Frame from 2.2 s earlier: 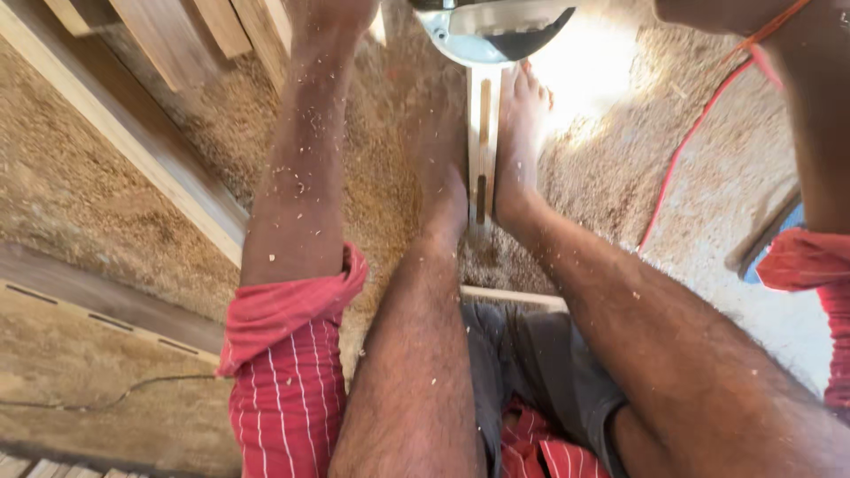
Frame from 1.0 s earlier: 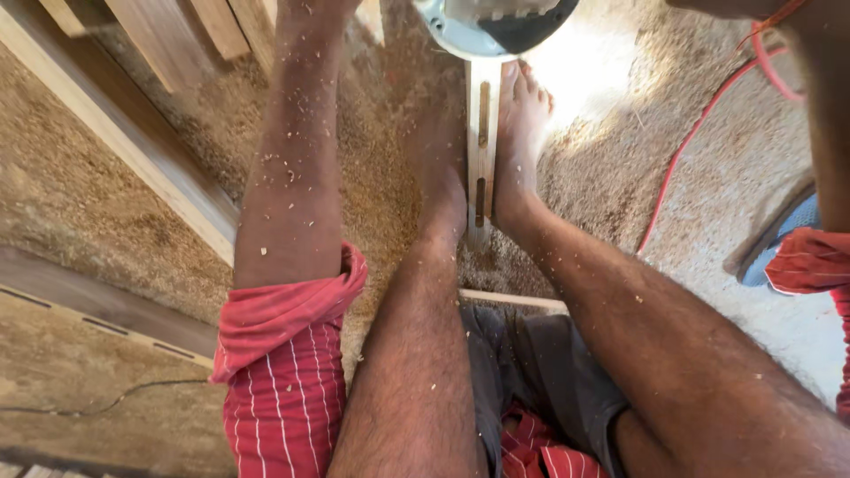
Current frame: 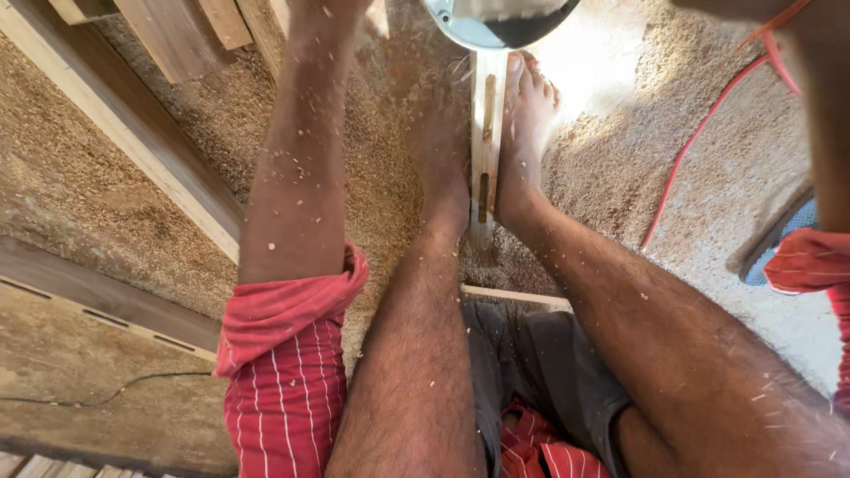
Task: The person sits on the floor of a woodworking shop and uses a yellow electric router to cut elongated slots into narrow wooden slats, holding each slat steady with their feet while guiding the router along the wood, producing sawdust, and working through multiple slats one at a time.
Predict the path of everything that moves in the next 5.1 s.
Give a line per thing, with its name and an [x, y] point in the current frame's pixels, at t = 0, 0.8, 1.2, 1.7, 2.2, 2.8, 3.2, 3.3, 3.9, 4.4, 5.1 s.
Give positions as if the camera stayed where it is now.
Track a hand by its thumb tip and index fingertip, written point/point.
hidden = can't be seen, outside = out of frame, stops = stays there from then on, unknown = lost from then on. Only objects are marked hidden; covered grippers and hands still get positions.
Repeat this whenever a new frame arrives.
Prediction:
yellow electric router: [502, 13] [524, 5] outside outside outside outside outside outside outside outside [451, 25]
left hand: [424, 16]/outside [459, 102]/[453, 95] [460, 90]/[465, 95] [461, 91]/[464, 94] [465, 102]/[467, 101] [474, 103]/[465, 100] [477, 91]/[462, 88] [476, 90]/[461, 87] [435, 34]/[423, 30] outside outside
right hand: [503, 79]/[507, 60] [498, 79]/[520, 52] [516, 70]/[508, 63] [509, 76]/[509, 62] [506, 71]/[494, 67] [509, 66]/[491, 66] [509, 69]/[502, 58] [497, 72]/[504, 46] [509, 69]/[493, 69] [504, 74]/[497, 67] [592, 24]/outside

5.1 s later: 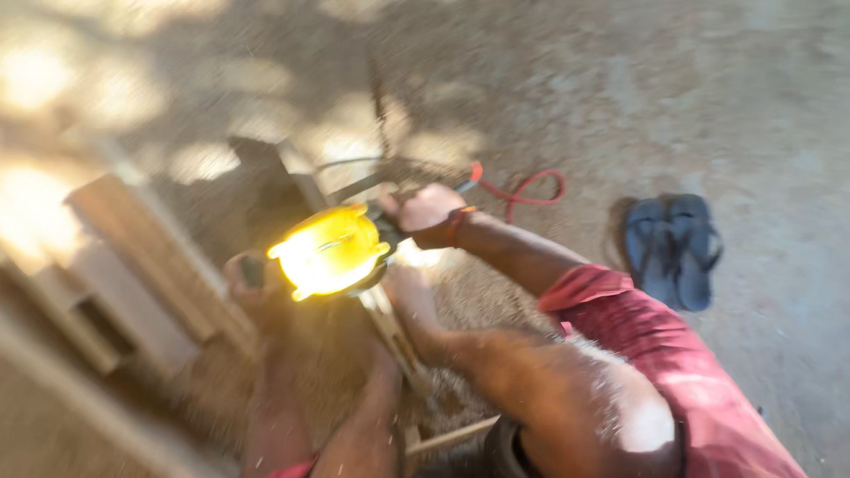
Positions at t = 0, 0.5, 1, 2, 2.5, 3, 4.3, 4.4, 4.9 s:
yellow electric router: [332, 254] [311, 232] [330, 272] [447, 173] [522, 128] [513, 148] [293, 199] [294, 193] [337, 175]
narrow slotted wooden slat: [375, 308] [375, 308] [375, 308] [375, 308] [373, 268] [353, 285] stops
left hand: [263, 260]/[259, 259] [253, 245]/[243, 244] [269, 282]/[265, 280] [207, 199]/[179, 190] [384, 250]/[351, 249] [275, 188]/[245, 169] [214, 233]/[229, 234] [212, 228]/[226, 234] [239, 196]/[237, 215]
right hand: [405, 218]/[386, 199] [377, 196]/[373, 187] [388, 228]/[389, 220] [451, 179]/[443, 165] [370, 262]/[356, 271] [383, 267]/[380, 265] [400, 202]/[381, 171] [398, 190]/[382, 165] [373, 283]/[375, 266]

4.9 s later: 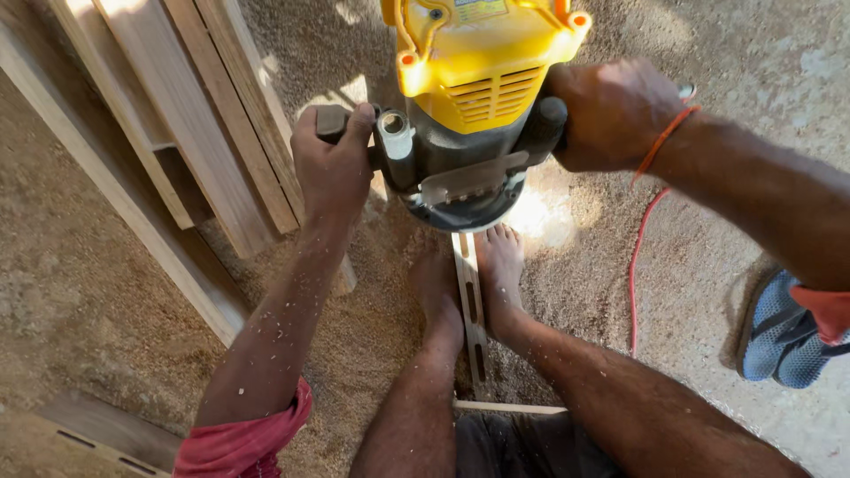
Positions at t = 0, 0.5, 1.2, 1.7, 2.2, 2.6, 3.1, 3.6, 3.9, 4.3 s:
yellow electric router: [475, 104] [472, 106] [476, 116] [475, 122] [473, 123] [481, 106] [486, 95] [485, 97] [485, 98] [426, 119]
left hand: [364, 102]/[351, 122] [367, 128]/[357, 122] [372, 127]/[358, 105] [363, 121]/[353, 99] [361, 116]/[352, 100] [366, 102]/[357, 87] [366, 96]/[356, 78] [366, 95]/[357, 72] [366, 94]/[358, 78] [344, 118]/[332, 100]
right hand: [459, 236]/[465, 217] [558, 140]/[552, 107] [551, 134]/[557, 128] [543, 129]/[565, 131] [539, 121]/[558, 123] [566, 111]/[580, 107] [560, 107]/[576, 112] [552, 108]/[567, 108] [550, 111]/[560, 97] [519, 126]/[515, 81]

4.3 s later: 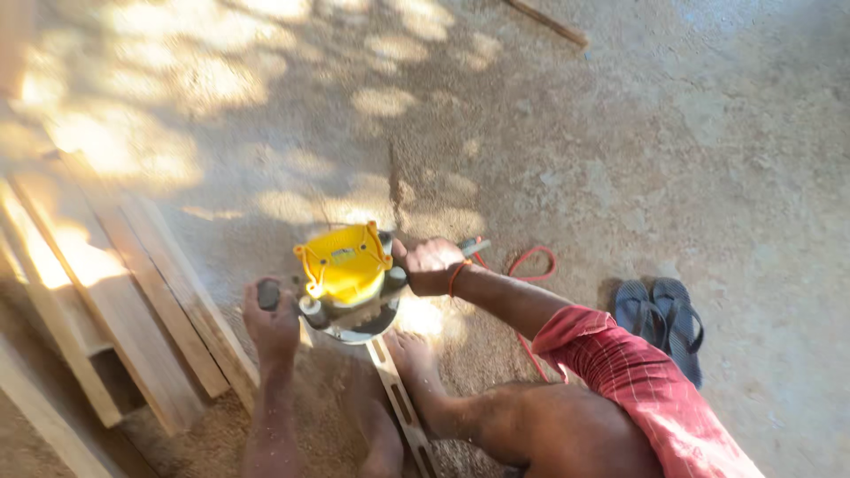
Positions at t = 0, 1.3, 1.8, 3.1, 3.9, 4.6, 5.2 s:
yellow electric router: [348, 276] [363, 279] [350, 297] [345, 307] [352, 304] [379, 258] [373, 256]
left hand: [285, 292]/[275, 282] [294, 295]/[286, 284] [288, 308]/[275, 298] [281, 312]/[280, 310] [284, 310]/[281, 309] [295, 272]/[287, 277] [292, 262]/[280, 268]
right hand: [413, 263]/[402, 238] [423, 267]/[415, 245] [416, 282]/[400, 255] [408, 282]/[395, 268] [412, 280]/[405, 264] [438, 256]/[445, 252] [428, 254]/[430, 249]

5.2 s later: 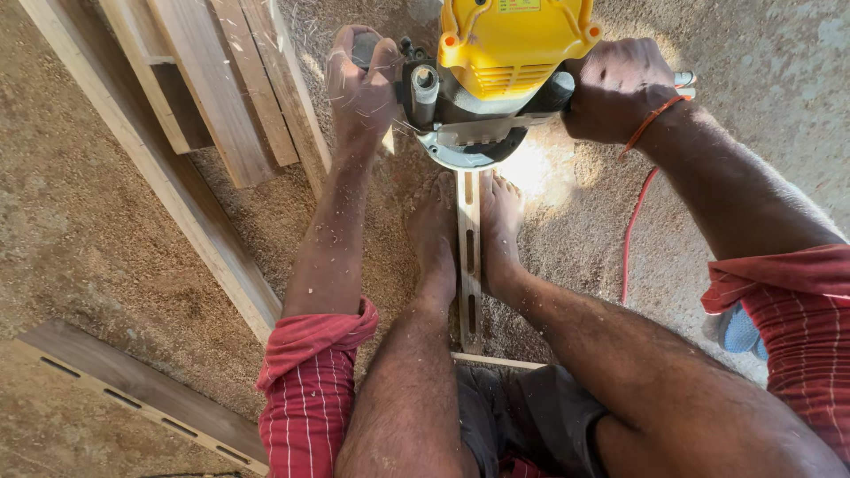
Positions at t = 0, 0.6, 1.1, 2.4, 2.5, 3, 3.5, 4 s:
yellow electric router: [498, 69] [504, 110] [501, 66] [498, 76] [499, 91] [500, 67] [499, 79] [497, 67]
left hand: [395, 37]/[377, 39] [396, 82]/[392, 81] [391, 34]/[384, 38] [386, 50]/[380, 49] [389, 60]/[385, 60] [388, 25]/[378, 27] [392, 51]/[386, 55] [373, 27]/[356, 21]
right hand: [568, 94]/[574, 87] [572, 119]/[583, 114] [572, 80]/[576, 67] [565, 101]/[582, 99] [559, 115]/[577, 112] [469, 164]/[488, 159] [562, 105]/[580, 96] [467, 177]/[484, 167]

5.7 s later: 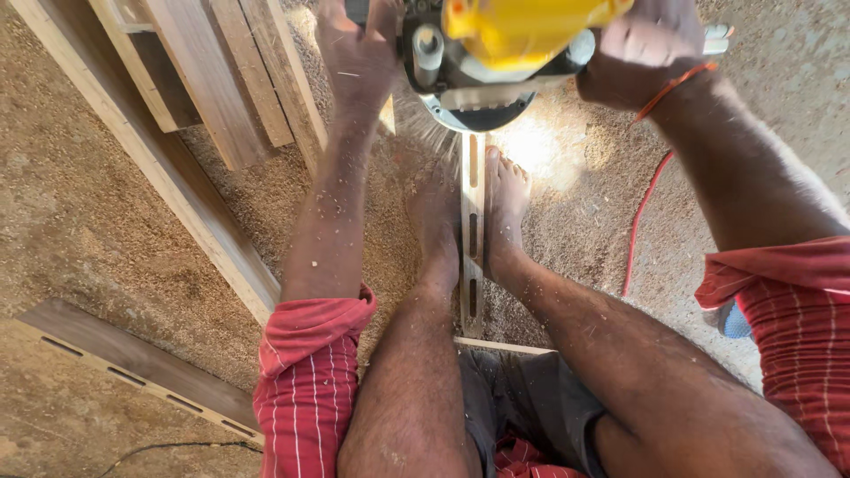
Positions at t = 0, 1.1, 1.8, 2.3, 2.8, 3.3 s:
yellow electric router: [505, 46] [502, 43] outside [500, 22] [503, 29] [503, 29]
left hand: outside/[379, 1] outside outside outside outside outside

